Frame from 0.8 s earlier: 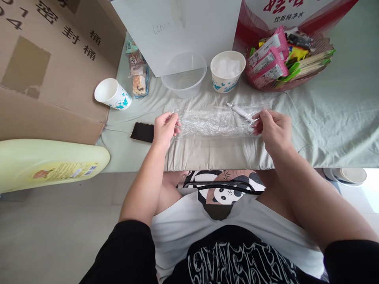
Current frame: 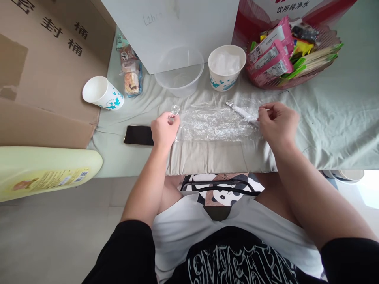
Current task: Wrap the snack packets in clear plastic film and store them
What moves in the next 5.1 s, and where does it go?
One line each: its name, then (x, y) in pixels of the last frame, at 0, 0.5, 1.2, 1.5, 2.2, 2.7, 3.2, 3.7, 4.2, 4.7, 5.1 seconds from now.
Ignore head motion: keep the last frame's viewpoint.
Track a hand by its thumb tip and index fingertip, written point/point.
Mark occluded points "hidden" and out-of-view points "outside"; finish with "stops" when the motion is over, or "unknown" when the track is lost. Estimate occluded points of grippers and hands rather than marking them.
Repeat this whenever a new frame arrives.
clear plastic film sheet: (217, 122) (217, 123) (217, 122) (215, 123) (209, 130) (219, 139) (214, 138) (210, 134) (214, 129) (218, 132) (214, 142)
left hand: (177, 117)/(175, 121) (179, 119)/(175, 114) (181, 118)/(178, 107) (157, 121)/(151, 111) (186, 127)/(194, 120) (204, 137)/(205, 129) (198, 122)/(184, 104) (201, 122)/(201, 114) (205, 128)/(204, 120) (206, 123)/(206, 121) (203, 122)/(202, 126)
right hand: (260, 110)/(258, 112) (260, 108)/(263, 103) (218, 139)/(216, 126) (218, 139)/(216, 126) (219, 140)/(219, 131) (234, 128)/(232, 124) (227, 134)/(226, 125) (227, 131)/(231, 112) (222, 133)/(219, 134) (237, 127)/(225, 129) (231, 123)/(232, 112)

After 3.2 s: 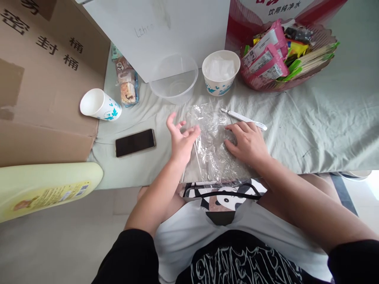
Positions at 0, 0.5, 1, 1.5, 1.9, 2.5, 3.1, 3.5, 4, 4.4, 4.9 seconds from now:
clear plastic film sheet: (213, 144) (208, 140) (212, 137) (216, 139) (213, 149) (218, 151) (215, 145) (214, 131) (213, 137) (214, 137) (214, 132)
left hand: (196, 129)/(181, 111) (198, 129)/(198, 120) (203, 137)/(202, 127) (203, 131)/(204, 127) (200, 130)/(199, 133) (204, 134)/(202, 129) (195, 131)/(198, 120) (202, 129)/(200, 126) (204, 133)/(204, 128) (199, 130)/(196, 129) (202, 137)/(197, 126)
right hand: (226, 139)/(224, 130) (226, 136)/(228, 117) (220, 140)/(217, 140) (235, 134)/(224, 135) (229, 130)/(229, 118) (226, 129)/(231, 132) (226, 131)/(232, 115) (232, 124)/(234, 115) (223, 129)/(227, 131) (232, 126)/(231, 127) (225, 133)/(229, 126)

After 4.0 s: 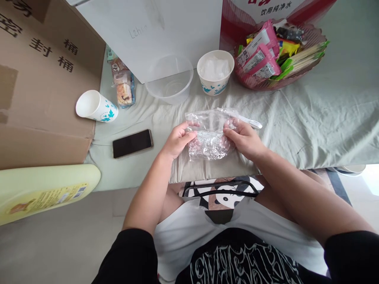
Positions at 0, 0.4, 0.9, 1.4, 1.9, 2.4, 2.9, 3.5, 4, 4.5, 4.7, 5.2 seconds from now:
clear plastic film sheet: (209, 136) (210, 136) (210, 132) (211, 128) (209, 123) (213, 131) (213, 124) (216, 132) (212, 136) (216, 135) (213, 131) (216, 131)
left hand: (200, 133)/(200, 128) (195, 130)/(192, 129) (198, 136)/(193, 126) (201, 131)/(196, 126) (188, 121)/(177, 118) (213, 138)/(210, 117) (209, 135)/(198, 112) (215, 138)/(217, 125) (204, 128)/(209, 138) (215, 141)/(212, 132) (212, 135)/(207, 126) (215, 139)/(211, 128)
right hand: (218, 128)/(223, 130) (227, 124)/(226, 126) (221, 132)/(225, 125) (222, 131)/(226, 128) (222, 126)/(229, 129) (212, 145)/(212, 145) (217, 138)/(208, 120) (214, 137)/(204, 132) (217, 131)/(222, 119) (218, 131)/(220, 121) (216, 130)/(220, 131) (218, 127)/(222, 127)

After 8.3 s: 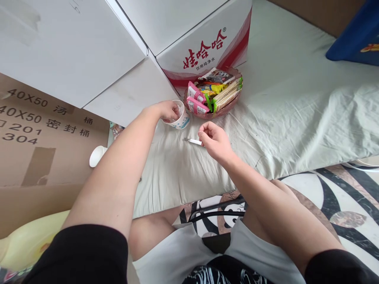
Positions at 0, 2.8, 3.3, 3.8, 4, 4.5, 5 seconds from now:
right hand: (199, 134)/(200, 135) (197, 134)/(198, 136) (197, 133)/(198, 134) (193, 140)/(195, 142) (191, 140)/(193, 142) (175, 172)/(178, 171) (175, 172)/(178, 172)

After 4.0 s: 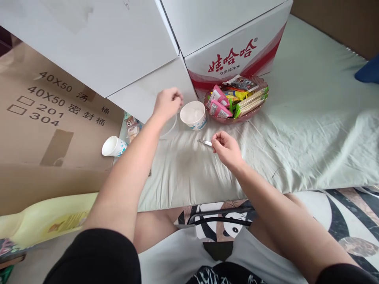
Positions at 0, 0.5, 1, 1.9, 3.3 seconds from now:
blue snack packet: (134, 133) (134, 133) (135, 141) (175, 158) (173, 154)
clear plastic film wrapper: hidden (128, 146) (132, 143) (171, 159) (167, 156)
left hand: (177, 105)/(184, 104) (149, 161)/(150, 159) (144, 147)/(140, 138) (174, 160)/(167, 150) (173, 160)/(164, 147)
right hand: (211, 140)/(213, 142) (189, 170)/(192, 169) (188, 170)/(191, 170) (206, 149)/(205, 147) (211, 152)/(214, 149)

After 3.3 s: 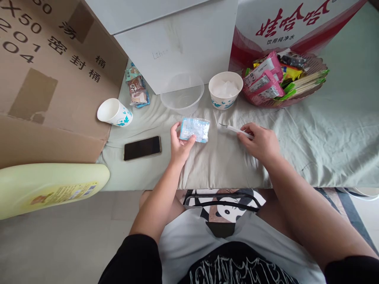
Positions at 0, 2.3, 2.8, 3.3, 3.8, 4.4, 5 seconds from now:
blue snack packet: (195, 130) (202, 138) (206, 141) (205, 143) (209, 146) (210, 131) (211, 132)
clear plastic film wrapper: (195, 130) (199, 139) (201, 141) (197, 143) (200, 145) (217, 130) (217, 132)
white utility knife: (238, 132) (246, 131) stops
left hand: (196, 137)/(182, 121) (194, 132)/(192, 133) (188, 129)/(188, 135) (189, 131)/(182, 126) (188, 139)/(186, 129) (187, 133)/(180, 124) (186, 141)/(184, 144)

